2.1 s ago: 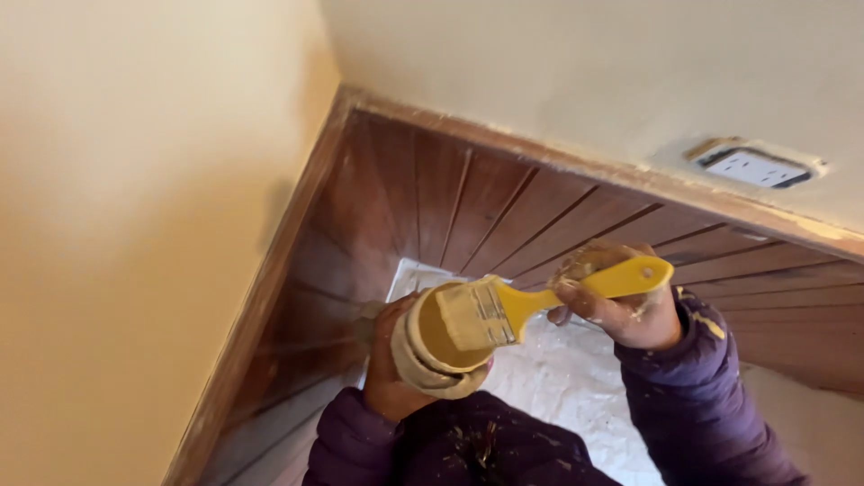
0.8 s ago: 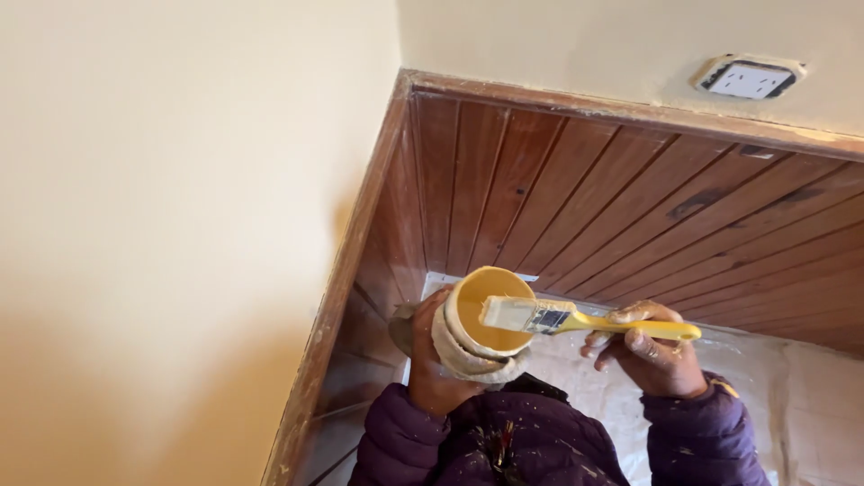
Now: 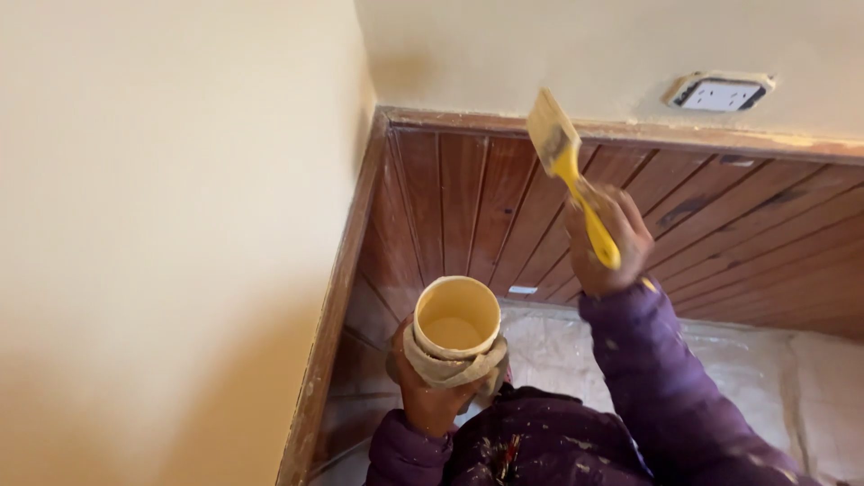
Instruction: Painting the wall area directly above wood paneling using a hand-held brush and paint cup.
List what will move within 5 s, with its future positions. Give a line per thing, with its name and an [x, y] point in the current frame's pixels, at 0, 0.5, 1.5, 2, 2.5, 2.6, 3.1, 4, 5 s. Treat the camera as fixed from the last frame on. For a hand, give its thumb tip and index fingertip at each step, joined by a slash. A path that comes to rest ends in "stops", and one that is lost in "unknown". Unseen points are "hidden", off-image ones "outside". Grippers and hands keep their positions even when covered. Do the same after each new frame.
yellow-handled paintbrush: [571, 175] [606, 128] [513, 118] [634, 138] [545, 92] [619, 95] [471, 125] [557, 118] [611, 268]
paint cup wrapped in a rag: [455, 328] [450, 323] [462, 330] [461, 325] [458, 332] [457, 329] [447, 340] [456, 343] [500, 352]
left hand: [504, 368]/[423, 318] [495, 364]/[417, 318] [492, 364]/[415, 323] [499, 360]/[419, 317] [496, 364]/[416, 318] [495, 363]/[415, 317] [501, 363]/[421, 316] [491, 373]/[416, 326] outside/[418, 451]
right hand: [574, 200]/[582, 183] [600, 149]/[600, 144] [511, 139]/[512, 136] [629, 155]/[631, 149] [547, 111]/[552, 111] [625, 112]/[625, 111] [483, 138]/[482, 133] [586, 137]/[578, 139] [655, 240]/[650, 235]

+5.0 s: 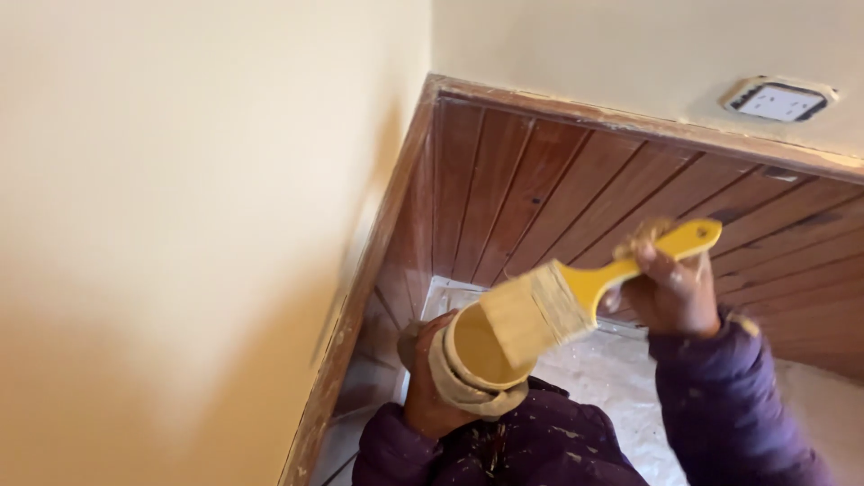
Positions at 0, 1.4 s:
yellow-handled paintbrush: [599, 279] [501, 350]
left hand: outside/[392, 452] [514, 396]/[446, 331]
right hand: [645, 255]/[640, 249] [479, 362]/[510, 345]

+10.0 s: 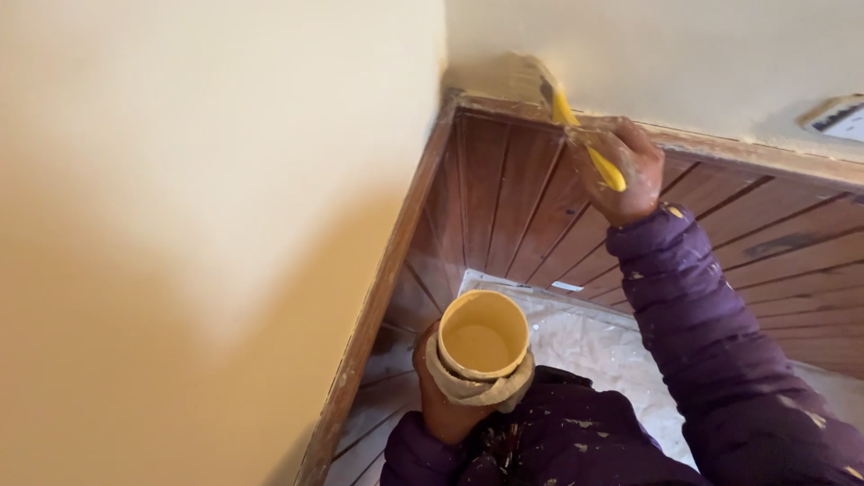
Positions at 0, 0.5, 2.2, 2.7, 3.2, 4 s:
yellow-handled paintbrush: [567, 119] [695, 163] [712, 188] [542, 242] [547, 321] [470, 388]
paint cup wrapped in a rag: hidden [476, 345] hidden hidden [491, 348] [483, 402]
right hand: [574, 144]/[575, 131] [680, 193]/[686, 189] [720, 205]/[722, 210] [568, 262]/[566, 249] [576, 313]/[563, 294] [483, 404]/[469, 389]

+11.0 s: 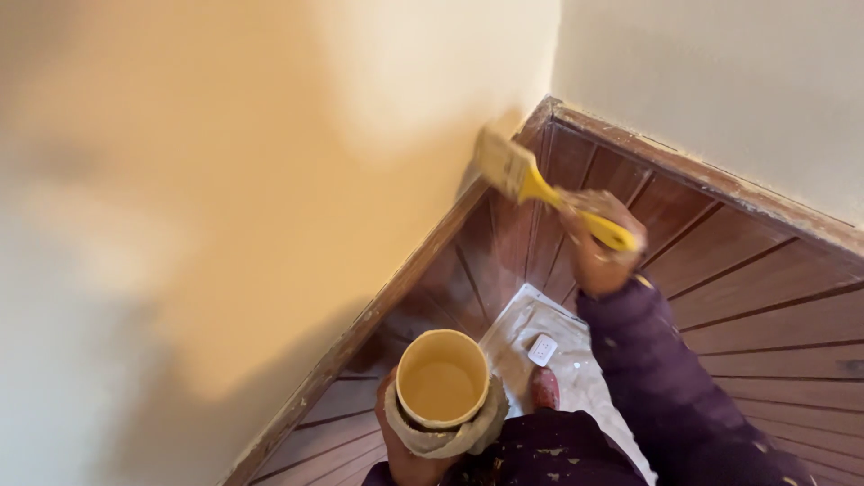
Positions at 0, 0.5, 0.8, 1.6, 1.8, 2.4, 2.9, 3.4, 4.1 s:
yellow-handled paintbrush: [545, 193] [563, 288] [573, 299] [495, 379] [488, 395] [495, 389] [557, 344] [583, 340] [575, 225]
paint cup wrapped in a rag: hidden [462, 381] [467, 386] [480, 403] [480, 401] [476, 398] [477, 391] [474, 376] [468, 381]
right hand: [568, 206]/[572, 207] [586, 313]/[581, 294] [612, 325]/[602, 313] [514, 391]/[504, 370] [495, 418]/[481, 397] [495, 413]/[492, 392] [608, 295]/[597, 320] [631, 315]/[608, 330] [617, 242]/[610, 227]

